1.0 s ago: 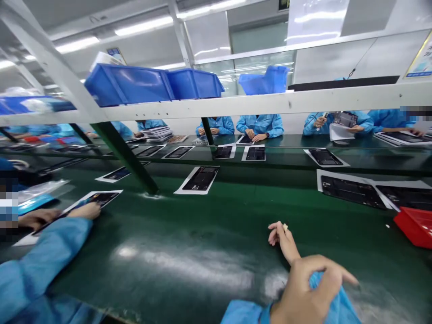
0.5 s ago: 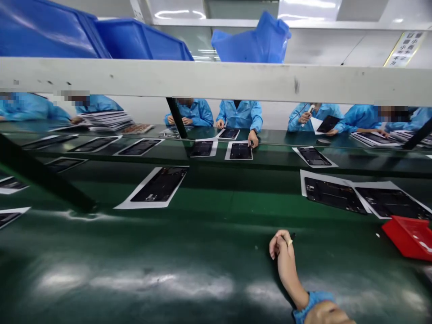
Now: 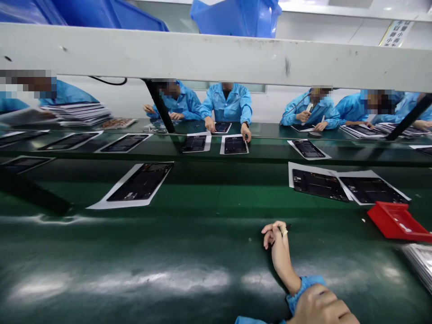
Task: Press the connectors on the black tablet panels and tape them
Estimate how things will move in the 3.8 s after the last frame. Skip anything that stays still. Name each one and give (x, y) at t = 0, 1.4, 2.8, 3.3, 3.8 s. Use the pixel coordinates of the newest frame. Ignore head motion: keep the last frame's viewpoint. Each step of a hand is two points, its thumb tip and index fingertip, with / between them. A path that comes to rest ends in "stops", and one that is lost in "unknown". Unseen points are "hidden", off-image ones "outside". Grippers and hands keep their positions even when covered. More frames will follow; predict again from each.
black pry tool with cream tape band: (286, 231) (277, 230) hidden (275, 230) (302, 221)
left hand: outside (356, 323)/outside (356, 323)/outside (353, 322)/outside (286, 238)/(290, 239)
right hand: (275, 224)/(273, 229) (269, 224)/(261, 229) unknown

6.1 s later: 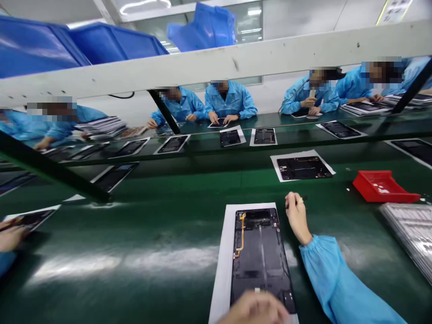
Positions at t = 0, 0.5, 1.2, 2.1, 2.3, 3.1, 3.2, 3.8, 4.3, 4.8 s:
black pry tool with cream tape band: (300, 201) (298, 225) (296, 229) (295, 227) (296, 227) (293, 225) (293, 224) (295, 223) (302, 219) (305, 218)
left hand: (275, 279)/(282, 288) (271, 222)/(274, 218) (268, 224)/(270, 226) (269, 222)/(270, 223) (268, 224)/(269, 227) (268, 227)/(268, 228) (268, 227)/(268, 228) (267, 226)/(268, 217) (267, 224)/(270, 214) (261, 233)/(261, 227)
right hand: (290, 196)/(286, 202) (281, 217)/(286, 217) (279, 225)/(283, 226) (279, 224)/(283, 225) (279, 224)/(282, 225) (276, 225)/(279, 225) (276, 224)/(279, 225) (279, 225)/(284, 226) (285, 219)/(290, 218) (301, 209)/(296, 221)

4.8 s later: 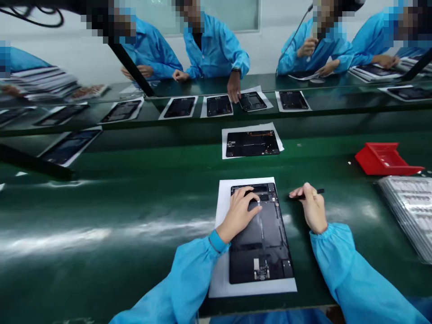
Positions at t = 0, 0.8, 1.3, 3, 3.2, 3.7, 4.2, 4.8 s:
black pry tool with cream tape band: (308, 193) (263, 301) outside (328, 217) (324, 224) (278, 248) (278, 245) (275, 267)
curled white backing strip: hidden (255, 266) (273, 270) (295, 210) (301, 220) stops
left hand: (260, 207)/(260, 202) (250, 294)/(247, 293) (274, 313)/(289, 315) (248, 286)/(259, 283) (258, 219)/(260, 220) (262, 204)/(261, 205) (262, 204)/(261, 205) (262, 203)/(263, 196)
right hand: (306, 184)/(298, 195) (265, 286)/(247, 272) outside/(281, 295) (319, 215)/(323, 219) (309, 220)/(310, 219) (281, 242)/(269, 233) (280, 240)/(269, 232) (264, 255)/(262, 238)

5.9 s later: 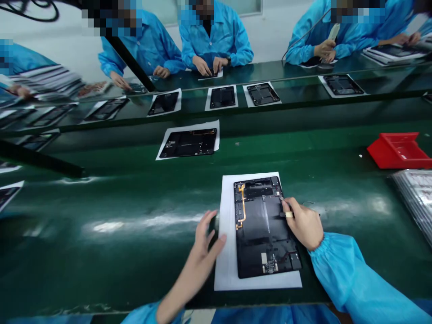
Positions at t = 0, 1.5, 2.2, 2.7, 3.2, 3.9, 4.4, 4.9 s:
black tablet panel on white foam sheet: (264, 225) (208, 136) stops
black tablet panel on white foam sheet: (190, 143) (171, 143) (159, 141) (209, 203) (223, 214) (253, 245) (250, 249) (251, 247)
black pry tool with cream tape band: (290, 214) (297, 203) (231, 165) hidden hidden (275, 173) (310, 209) (310, 235)
left hand: (223, 238)/(222, 214) (204, 144)/(200, 141) (188, 145)/(185, 143) (213, 235)/(223, 236) (247, 233)/(251, 224) (230, 225)/(227, 202) (253, 223)/(256, 208) (276, 219)/(277, 206)
right hand: (284, 204)/(283, 203) (295, 193)/(291, 188) (235, 161)/(227, 158) unknown

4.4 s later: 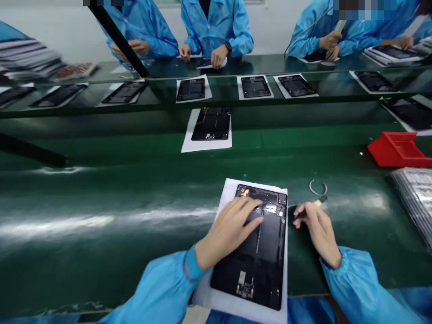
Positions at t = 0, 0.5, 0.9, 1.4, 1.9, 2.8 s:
black tablet panel on white foam sheet: (252, 244) (258, 236) stops
black pry tool with cream tape band: (314, 205) (314, 231) (312, 230) (310, 228) (305, 224) (310, 228)
left hand: (257, 218)/(259, 203) (279, 215)/(280, 201) (273, 214)/(274, 216) (271, 215)/(273, 218) stops
right hand: (307, 205)/(297, 212) (293, 225)/(296, 227) (292, 224)/(294, 226) (293, 223)/(294, 226) (287, 219)/(288, 222) (292, 222)/(294, 225)

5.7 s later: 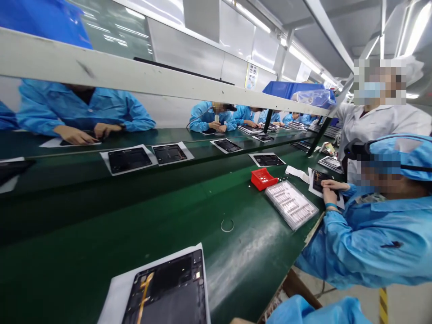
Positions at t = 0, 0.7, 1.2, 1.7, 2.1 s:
black pry tool with cream tape band: hidden (228, 257) (244, 237) outside outside
curled white backing strip: hidden (203, 278) (233, 213) stops

